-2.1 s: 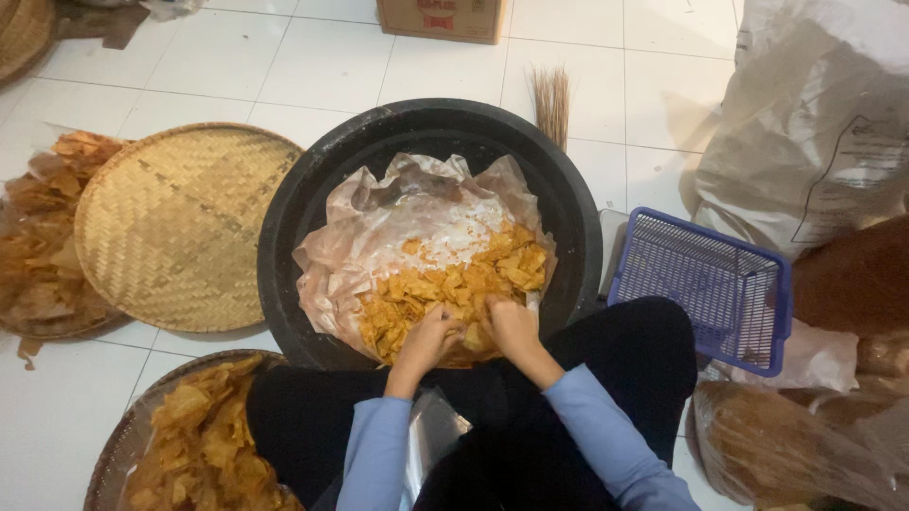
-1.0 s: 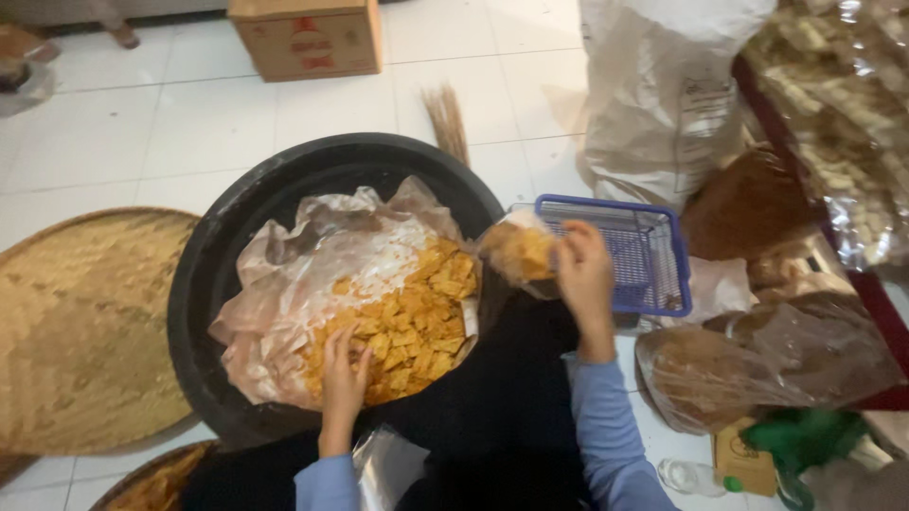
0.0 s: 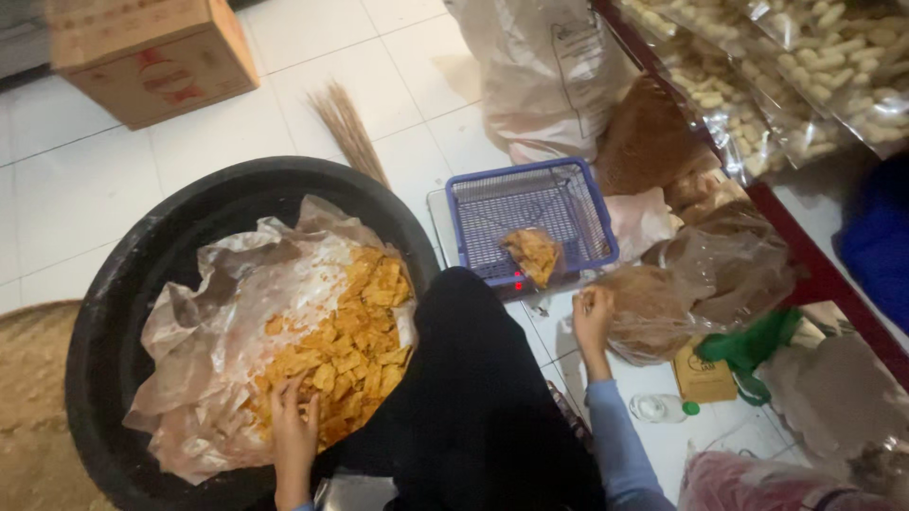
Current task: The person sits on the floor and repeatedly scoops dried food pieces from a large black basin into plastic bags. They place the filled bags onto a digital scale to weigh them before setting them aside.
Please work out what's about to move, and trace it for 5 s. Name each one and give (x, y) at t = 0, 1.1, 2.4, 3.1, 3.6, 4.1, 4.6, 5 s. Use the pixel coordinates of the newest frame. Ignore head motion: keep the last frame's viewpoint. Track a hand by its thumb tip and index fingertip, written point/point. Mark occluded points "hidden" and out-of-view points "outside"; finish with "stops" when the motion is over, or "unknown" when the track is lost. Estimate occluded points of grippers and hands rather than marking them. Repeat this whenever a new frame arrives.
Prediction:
clear plastic bag filled with chips: (531, 255) (531, 255) (341, 384) (197, 481) outside outside outside outside
left hand: (316, 396)/(302, 373) (322, 395)/(318, 389) (326, 393)/(316, 381) (215, 427)/(212, 425) outside outside outside outside
right hand: (578, 295)/(584, 294) (559, 303)/(559, 303) (325, 352)/(331, 345) (358, 502)/outside outside outside outside outside

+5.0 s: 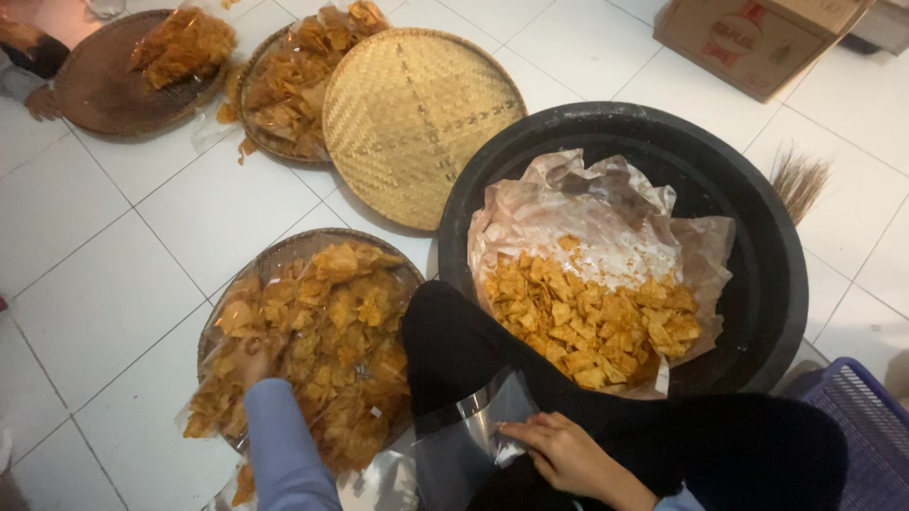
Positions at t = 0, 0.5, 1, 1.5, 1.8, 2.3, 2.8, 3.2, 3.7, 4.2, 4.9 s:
clear plastic bag filled with chips: (227, 386) (240, 447) stops
empty clear plastic bag: hidden hidden hidden hidden hidden hidden (518, 411) (521, 416) (530, 410) (517, 315) (631, 358)
left hand: (258, 340)/(248, 332) (434, 367)/(424, 345) (534, 421)/(518, 398) (519, 396)/(514, 388) (528, 400)/(527, 389) (543, 394)/(542, 381) (589, 421)/(588, 406) (595, 410)/(598, 408) (613, 367)/(613, 357) (453, 234)/(444, 226) (639, 375)/(647, 368)
right hand: (533, 453)/(502, 428) (531, 451)/(507, 425) (616, 403)/(610, 382) (698, 347)/(690, 327) (688, 371)/(682, 349) (701, 381)/(694, 359) (701, 378)/(696, 359) (702, 377)/(696, 357) (697, 374)/(693, 355) (715, 356)/(716, 343) (710, 361)/(719, 345)

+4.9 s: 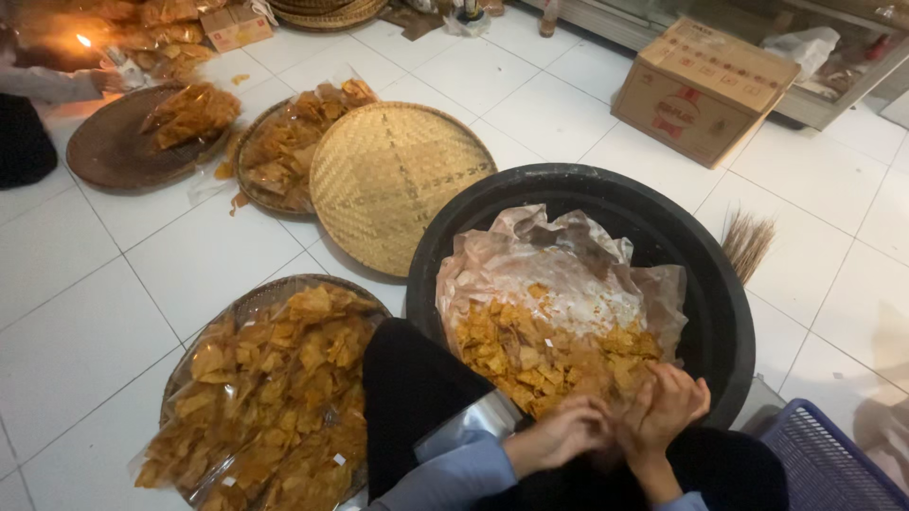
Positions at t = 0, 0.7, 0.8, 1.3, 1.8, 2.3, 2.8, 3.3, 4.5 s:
empty clear plastic bag: (582, 386) (570, 387) (570, 387) (570, 388) (573, 384) (572, 379) (558, 366) (566, 379) (533, 337)
left hand: (594, 405)/(601, 398) (601, 423)/(622, 433) (603, 424)/(621, 434) (600, 427)/(614, 442) (596, 425)/(614, 443) (602, 440)/(616, 420) (560, 374)/(576, 363) (592, 439)/(609, 432) (504, 324)/(509, 315)
right hand: (647, 383)/(653, 367) (630, 403)/(633, 387) (629, 403)/(630, 387) (623, 404)/(623, 387) (623, 402)/(622, 386) (612, 403)/(615, 387) (574, 409)/(572, 389) (542, 402)/(538, 374) (547, 369)/(549, 348)

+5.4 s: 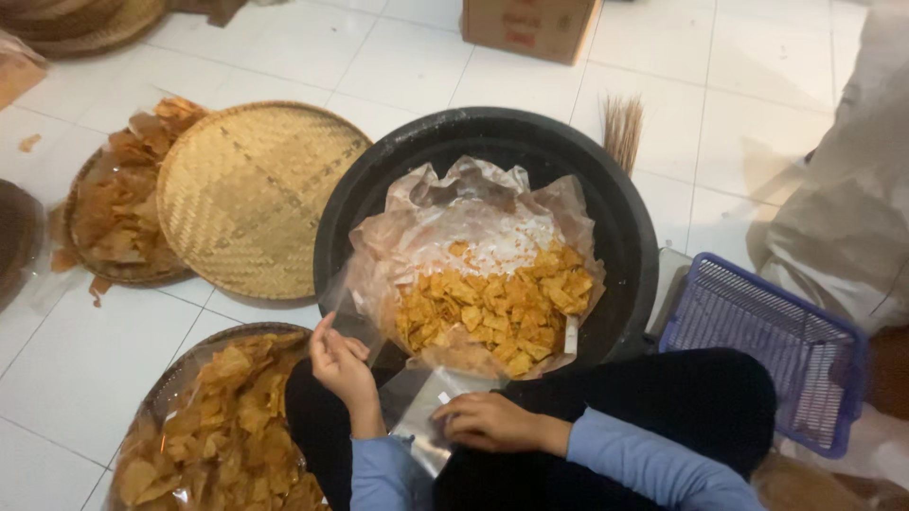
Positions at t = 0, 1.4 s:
left hand: (331, 330)/(333, 315) (356, 332)/(359, 318)
right hand: (460, 444)/(456, 439) (446, 407)/(423, 365)

